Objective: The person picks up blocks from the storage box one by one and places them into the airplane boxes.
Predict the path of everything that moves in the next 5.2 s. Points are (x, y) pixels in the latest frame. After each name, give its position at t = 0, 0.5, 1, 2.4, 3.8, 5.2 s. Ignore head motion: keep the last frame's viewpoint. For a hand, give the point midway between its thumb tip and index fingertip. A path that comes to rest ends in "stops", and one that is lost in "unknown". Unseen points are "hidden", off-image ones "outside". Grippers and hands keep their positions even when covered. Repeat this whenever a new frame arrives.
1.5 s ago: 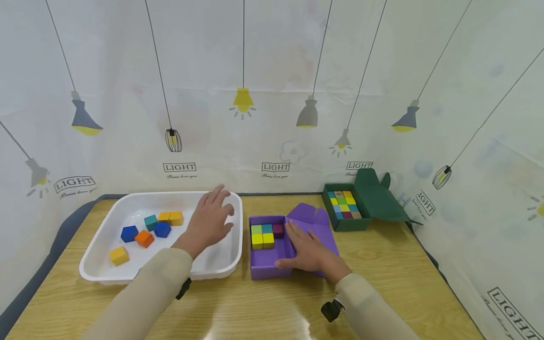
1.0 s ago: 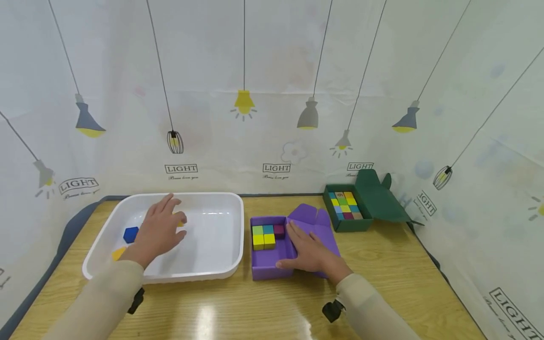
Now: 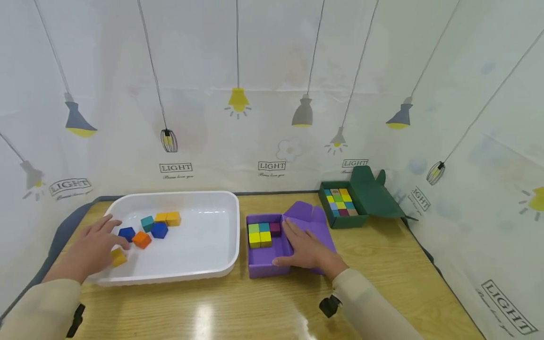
yellow-orange cube: (118, 257) (118, 257) (117, 256) (157, 232) (274, 229) (275, 236)
left hand: (130, 250) (129, 252) (127, 250) (161, 233) (273, 228) (270, 225)

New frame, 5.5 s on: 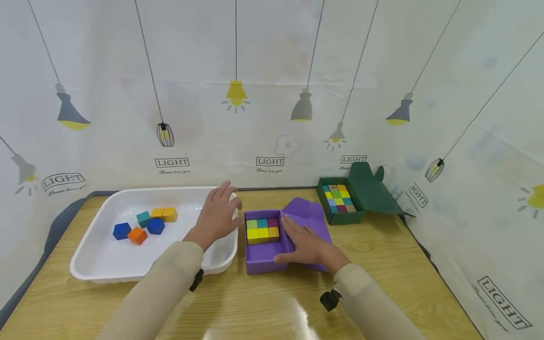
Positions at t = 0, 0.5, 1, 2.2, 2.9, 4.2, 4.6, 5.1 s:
red-orange cube: (137, 236) (137, 236) (137, 236) (137, 239) (153, 238) (254, 238) (255, 241) (255, 245)
left hand: (243, 212) (184, 218) (145, 234) (144, 236) (159, 236) (256, 234) stops

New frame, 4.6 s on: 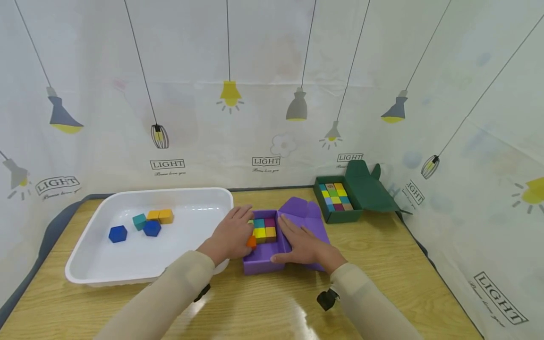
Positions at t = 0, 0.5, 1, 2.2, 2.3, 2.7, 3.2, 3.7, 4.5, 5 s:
blue cube: (151, 229) (151, 229) (151, 229) (151, 229) (151, 229) (152, 227) (152, 230) (151, 234) (159, 228) (181, 223)
left hand: (254, 237) (255, 234) (254, 231) (158, 222) (157, 224) (159, 227) (158, 228) (156, 232) (165, 227) (185, 223)

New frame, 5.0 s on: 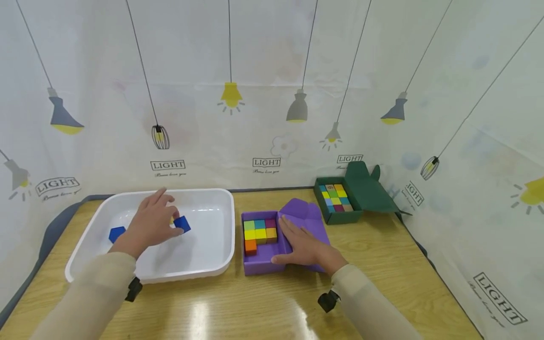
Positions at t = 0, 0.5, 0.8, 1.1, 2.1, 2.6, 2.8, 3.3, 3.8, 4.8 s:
blue cube: (182, 224) (222, 219) (240, 219) (255, 226) (262, 243) stops
left hand: (186, 224) (224, 218) (241, 219) (256, 224) (263, 237) (263, 238) (262, 235) (231, 214) (183, 210) (169, 214)

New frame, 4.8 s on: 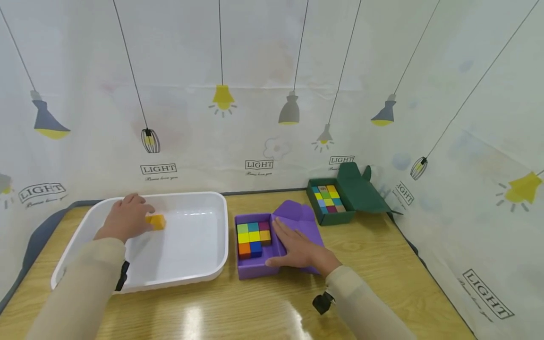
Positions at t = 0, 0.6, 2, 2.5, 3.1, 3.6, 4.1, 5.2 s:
yellow-orange cube: (157, 222) (158, 225) (186, 222) (214, 222) (256, 226) (265, 236) stops
left hand: (161, 219) (162, 221) (189, 222) (217, 223) (256, 226) (265, 236) (265, 237) (225, 215)

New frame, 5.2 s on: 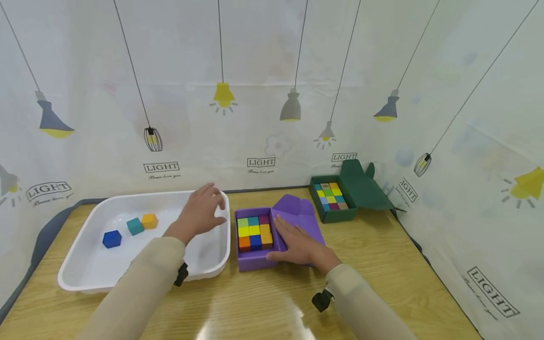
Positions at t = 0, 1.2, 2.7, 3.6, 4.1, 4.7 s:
yellow-orange cube: (150, 221) (150, 220) (182, 214) (248, 234) (245, 243) (248, 246)
left hand: (227, 213) (158, 220) (188, 213) (252, 232) (248, 241) (247, 236)

